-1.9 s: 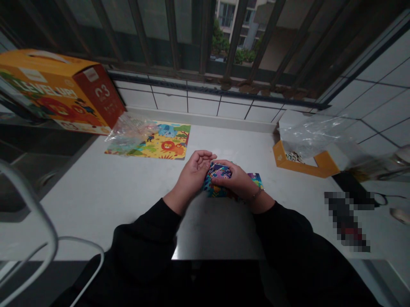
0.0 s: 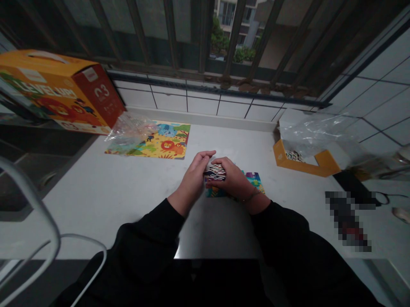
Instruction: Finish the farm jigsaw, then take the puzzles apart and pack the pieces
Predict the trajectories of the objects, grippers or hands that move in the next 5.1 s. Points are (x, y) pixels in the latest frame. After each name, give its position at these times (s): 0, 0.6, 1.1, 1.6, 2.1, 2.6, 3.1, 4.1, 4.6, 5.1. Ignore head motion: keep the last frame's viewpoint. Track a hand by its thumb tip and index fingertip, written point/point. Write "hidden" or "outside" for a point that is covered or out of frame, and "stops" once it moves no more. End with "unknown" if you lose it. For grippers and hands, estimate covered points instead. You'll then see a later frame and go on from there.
stack of jigsaw pieces: (215, 173) (219, 171) (217, 172) (218, 172) (219, 172) (217, 173) (231, 163) (231, 163) (231, 163) (223, 175)
light blue and purple jigsaw piece: hidden hidden hidden hidden (193, 184) (192, 183) (192, 182) (214, 203) (209, 180) (206, 180)
left hand: (209, 157)/(213, 154) (216, 170)/(217, 162) (210, 167)/(211, 163) (210, 173)/(211, 165) (197, 160)/(196, 160) (207, 166)/(209, 167) (195, 190)/(192, 178) (211, 204)/(208, 196) (209, 179)/(207, 179) (208, 187)/(205, 177)
right hand: (207, 183)/(211, 165) (210, 180)/(213, 164) (208, 182)/(212, 164) (209, 181)/(211, 164) (208, 184)/(215, 161) (206, 186)/(214, 160) (223, 170)/(228, 158) (223, 169)/(228, 158) (222, 168)/(229, 156) (214, 187)/(216, 166)

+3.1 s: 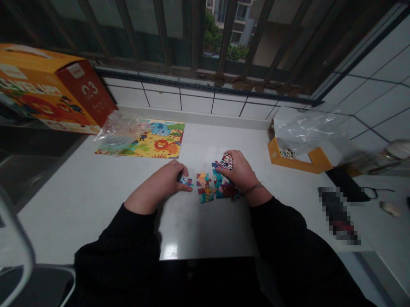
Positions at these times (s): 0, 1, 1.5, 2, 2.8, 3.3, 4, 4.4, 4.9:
stack of jigsaw pieces: (226, 162) (226, 162) (226, 162) (218, 174) (214, 174) (208, 177) stops
light blue and purple jigsaw piece: (186, 182) (208, 203) (204, 179) (201, 179) (198, 172) hidden hidden hidden hidden
left hand: (190, 190)/(187, 178) (206, 203)/(203, 195) (204, 178)/(202, 178) (203, 186)/(200, 176) (199, 178)/(196, 174) (201, 176)/(204, 174) (202, 168)/(206, 166) (195, 165)/(198, 168) unknown
right hand: (218, 169)/(223, 157) (218, 168)/(223, 157) (217, 166)/(224, 155) (208, 186)/(211, 165) (203, 187)/(209, 168) (199, 193)/(203, 171) (199, 190)/(203, 169) (199, 189)/(202, 171) (198, 187)/(200, 167)

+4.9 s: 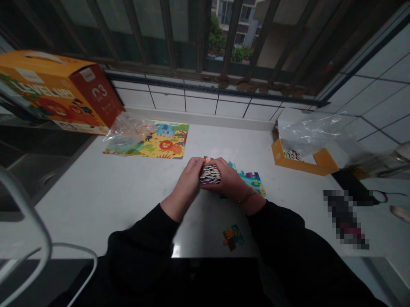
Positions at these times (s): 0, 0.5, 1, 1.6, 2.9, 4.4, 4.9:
stack of jigsaw pieces: (210, 175) (209, 178) (212, 175) (218, 173) (242, 154) (226, 164) (226, 164)
partly assembled ocean jigsaw: (249, 180) (249, 180) (249, 180) (249, 180) (222, 168) (207, 160) (207, 160)
right hand: (202, 187)/(204, 167) (200, 189)/(198, 171) (204, 187)/(204, 168) (209, 185)/(211, 167) (230, 157)/(243, 147) (219, 172)/(222, 157) (219, 172)/(222, 157)

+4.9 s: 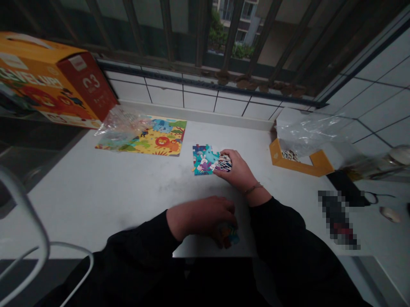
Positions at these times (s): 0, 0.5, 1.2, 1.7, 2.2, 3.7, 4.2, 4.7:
stack of jigsaw pieces: (224, 163) (225, 162) (215, 169) (225, 159) (221, 164) (224, 162) (225, 162) (231, 156)
partly assembled ocean jigsaw: (206, 160) (206, 160) (206, 160) (206, 160) (202, 160) (204, 170) (207, 170) (209, 176)
orange and teal jigsaw piece: (229, 235) (221, 186) hidden hidden hidden hidden hidden hidden
left hand: (225, 247)/(235, 232) (224, 194)/(219, 186) (206, 162)/(210, 159) (192, 157)/(197, 154) (192, 158)/(194, 161) unknown
right hand: (216, 171)/(220, 155) (217, 171)/(224, 153) (207, 185)/(207, 160) (213, 170)/(222, 150) (212, 175)/(217, 157) (212, 173)/(221, 155) (217, 170)/(221, 154) (225, 158)/(230, 149)

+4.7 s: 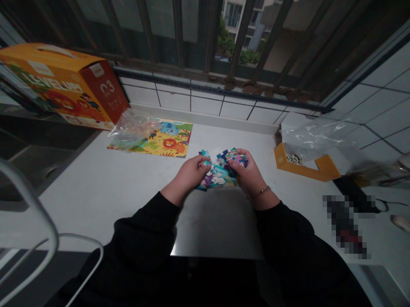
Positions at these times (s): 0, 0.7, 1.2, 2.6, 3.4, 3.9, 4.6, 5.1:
stack of jigsaw pieces: (236, 159) (229, 163) (227, 166) (222, 170) (223, 169) (222, 170) stops
left hand: (210, 167)/(211, 163) (209, 168)/(210, 159) (206, 182)/(203, 175) (212, 165)/(214, 164) (204, 160)/(203, 149) (209, 162)/(214, 154) (211, 149)/(219, 150) (206, 146)/(221, 146)
right hand: (231, 161)/(236, 152) (220, 170)/(227, 158) (216, 175)/(224, 157) (212, 187)/(220, 157) (212, 183)/(218, 159) (211, 188)/(217, 161) (209, 187)/(216, 157) (212, 185)/(213, 160)

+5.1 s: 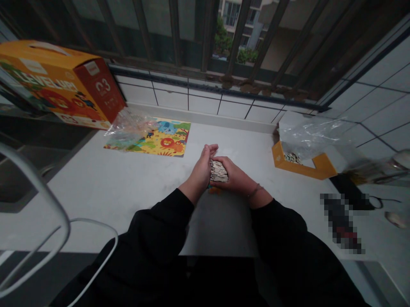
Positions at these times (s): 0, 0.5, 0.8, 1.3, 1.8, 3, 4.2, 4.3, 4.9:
stack of jigsaw pieces: (218, 171) (236, 156) (232, 158) (231, 158) (231, 159) (237, 155) stops
partly assembled ocean jigsaw: (215, 190) (222, 178) (221, 177) (221, 177) (222, 177) (226, 183) (226, 172) (226, 172) (223, 165)
small bunch of pink jigsaw pieces: hidden hidden (208, 181) (205, 179) (207, 185) (216, 173) (216, 176) (213, 172) (208, 158)
left hand: (204, 145)/(219, 145) (217, 192)/(215, 173) (211, 189)/(209, 178) (205, 178)/(212, 182) (207, 194)/(209, 182) (217, 178)/(215, 170) (220, 182)/(216, 173) (220, 178)/(216, 170) (216, 162)/(212, 157)
right hand: (210, 185)/(211, 159) (225, 160)/(236, 147) (223, 162)/(231, 148) (223, 163)/(231, 149) (222, 163)/(230, 149) (230, 155)/(239, 148) (232, 154)/(241, 147) stops

